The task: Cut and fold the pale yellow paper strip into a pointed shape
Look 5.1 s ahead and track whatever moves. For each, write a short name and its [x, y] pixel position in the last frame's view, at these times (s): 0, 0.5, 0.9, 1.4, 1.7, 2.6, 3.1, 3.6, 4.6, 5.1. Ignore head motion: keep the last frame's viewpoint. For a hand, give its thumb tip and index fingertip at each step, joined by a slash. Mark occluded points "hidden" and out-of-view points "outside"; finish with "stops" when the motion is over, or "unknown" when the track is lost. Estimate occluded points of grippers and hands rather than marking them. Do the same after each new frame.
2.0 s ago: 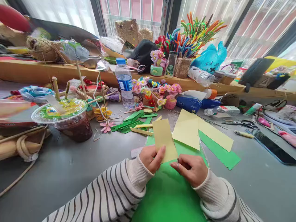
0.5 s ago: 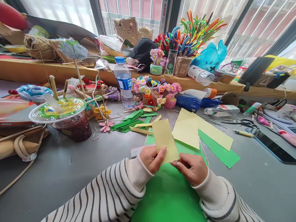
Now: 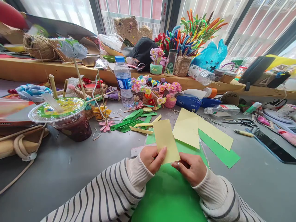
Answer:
pale yellow paper strip: [166, 141] [166, 140] [167, 141] [167, 141] [166, 141] [167, 141] [164, 140] [154, 133] stops
small silver scissors: [179, 164] [178, 163] [178, 164] [179, 164] [179, 163] [180, 162] [181, 151] [175, 157] [175, 157] [176, 154]
left hand: [167, 149]/[161, 166] [167, 150]/[160, 166] [167, 150]/[160, 166] [167, 150]/[161, 166] [167, 150]/[161, 166] [166, 150]/[160, 167] [163, 147]/[159, 164] [157, 142]/[154, 160] [156, 141]/[155, 159] [155, 140]/[155, 159]
right hand: [172, 162]/[181, 170] [172, 161]/[177, 168] [174, 161]/[179, 169] [173, 162]/[176, 167] [174, 160]/[179, 168] [175, 159]/[179, 167] [178, 156]/[180, 164] [169, 170]/[185, 172] [170, 167]/[184, 173] [172, 164]/[183, 171]

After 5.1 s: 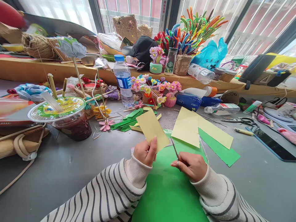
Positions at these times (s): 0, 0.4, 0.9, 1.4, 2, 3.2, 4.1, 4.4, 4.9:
pale yellow paper strip: [153, 131] [155, 132] [165, 136] [172, 147] [176, 150] [170, 153] [171, 154] [169, 161] [172, 180]
small silver scissors: [176, 153] [175, 153] [187, 145] hidden hidden [175, 140] stops
left hand: [155, 139]/[155, 158] [157, 140]/[155, 159] [166, 143]/[167, 147] [172, 151]/[172, 154] [175, 155]/[172, 161] [166, 140]/[165, 145] [171, 149]/[169, 146] [170, 148]/[168, 154] [176, 162]/[171, 170]
right hand: [172, 163]/[183, 170] [170, 165]/[183, 170] [184, 145]/[184, 144] [177, 154]/[177, 154] [183, 148]/[180, 144] [184, 153]/[175, 148] [174, 157]/[175, 161] [168, 168]/[173, 172] [177, 156]/[176, 159]

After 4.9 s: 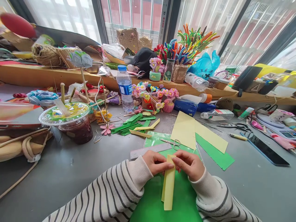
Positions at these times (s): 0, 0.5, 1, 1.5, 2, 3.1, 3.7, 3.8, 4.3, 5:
pale yellow paper strip: [169, 182] [170, 182] [170, 182] [171, 181] [169, 166] [167, 158] [165, 157] [165, 155] [166, 162] [170, 159]
left hand: [173, 165]/[169, 173] [173, 166]/[169, 174] [174, 165]/[171, 172] [174, 167]/[170, 171] [170, 154]/[167, 160] [166, 147]/[162, 154] [163, 145]/[161, 152] [163, 145]/[161, 152] [166, 154]/[168, 139] [168, 154]/[168, 156]
right hand: [173, 159]/[173, 161] [173, 158]/[174, 164] [173, 157]/[174, 162] [173, 156]/[174, 162] [169, 162]/[171, 169] [167, 161]/[170, 166] [167, 161]/[169, 165] [168, 160]/[170, 164] [169, 164]/[170, 167] [177, 152]/[177, 155]

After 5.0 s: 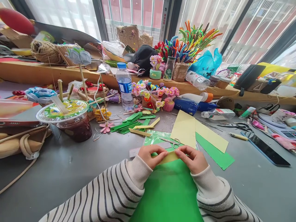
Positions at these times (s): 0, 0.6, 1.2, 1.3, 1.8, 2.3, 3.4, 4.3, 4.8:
pale yellow paper strip: [169, 158] [171, 162] [167, 177] [166, 178] [165, 181] [165, 182] [168, 168] [171, 155] [164, 144]
left hand: [167, 153]/[167, 155] [170, 157]/[170, 159] [170, 160]/[168, 163] [171, 161]/[168, 164] [171, 161]/[168, 167] [172, 161]/[166, 168] [173, 161]/[160, 168] [173, 162]/[169, 158] [163, 143]/[160, 146]
right hand: [176, 151]/[176, 154] [182, 147]/[180, 149] [178, 150]/[173, 156] [177, 150]/[174, 157] [172, 154]/[173, 160] [172, 155]/[172, 162] [179, 147]/[177, 153] [184, 144]/[182, 150] [177, 150]/[179, 158]

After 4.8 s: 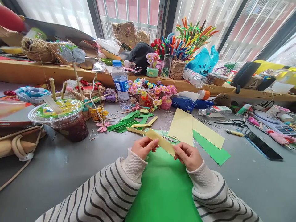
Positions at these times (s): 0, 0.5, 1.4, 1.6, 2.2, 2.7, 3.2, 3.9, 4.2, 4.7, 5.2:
pale yellow paper strip: [161, 142] [169, 164] [167, 175] [167, 173] [169, 172] [170, 176] [165, 163] [158, 149] [154, 145] [162, 154] [158, 149]
left hand: [160, 141]/[158, 145] [170, 158]/[167, 162] [170, 166]/[163, 167] [170, 164]/[163, 166] [168, 152]/[164, 157] [167, 151]/[161, 158] [160, 141]/[155, 149] [160, 143]/[156, 160] [157, 140]/[153, 154] [169, 158]/[170, 151] [170, 157]/[164, 157]
right hand: [174, 147]/[176, 156] [170, 151]/[172, 156] [171, 149]/[174, 156] [172, 148]/[174, 155] [167, 153]/[169, 159] [165, 159]/[170, 165] [167, 158]/[172, 165] [168, 155]/[171, 163] [174, 149]/[176, 157] [168, 159]/[169, 168] [164, 165]/[163, 167]

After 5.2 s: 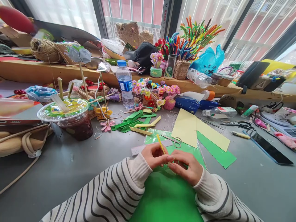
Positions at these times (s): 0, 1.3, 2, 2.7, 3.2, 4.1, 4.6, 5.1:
pale yellow paper strip: [162, 149] [168, 152] [168, 161] [172, 169] [175, 170] [170, 172] [169, 172] [167, 175]
left hand: [174, 158]/[168, 158] [164, 144]/[166, 154] [171, 150]/[172, 154] [171, 151]/[169, 154] [171, 148]/[170, 152] [170, 147]/[169, 154] [169, 148]/[167, 156] [170, 151]/[170, 156]
right hand: [169, 166]/[167, 168] [179, 152]/[184, 166] [177, 152]/[173, 149] [175, 152]/[174, 147] [178, 154]/[173, 148] [177, 161]/[168, 154] [177, 158]/[171, 150] [171, 156]/[172, 161]

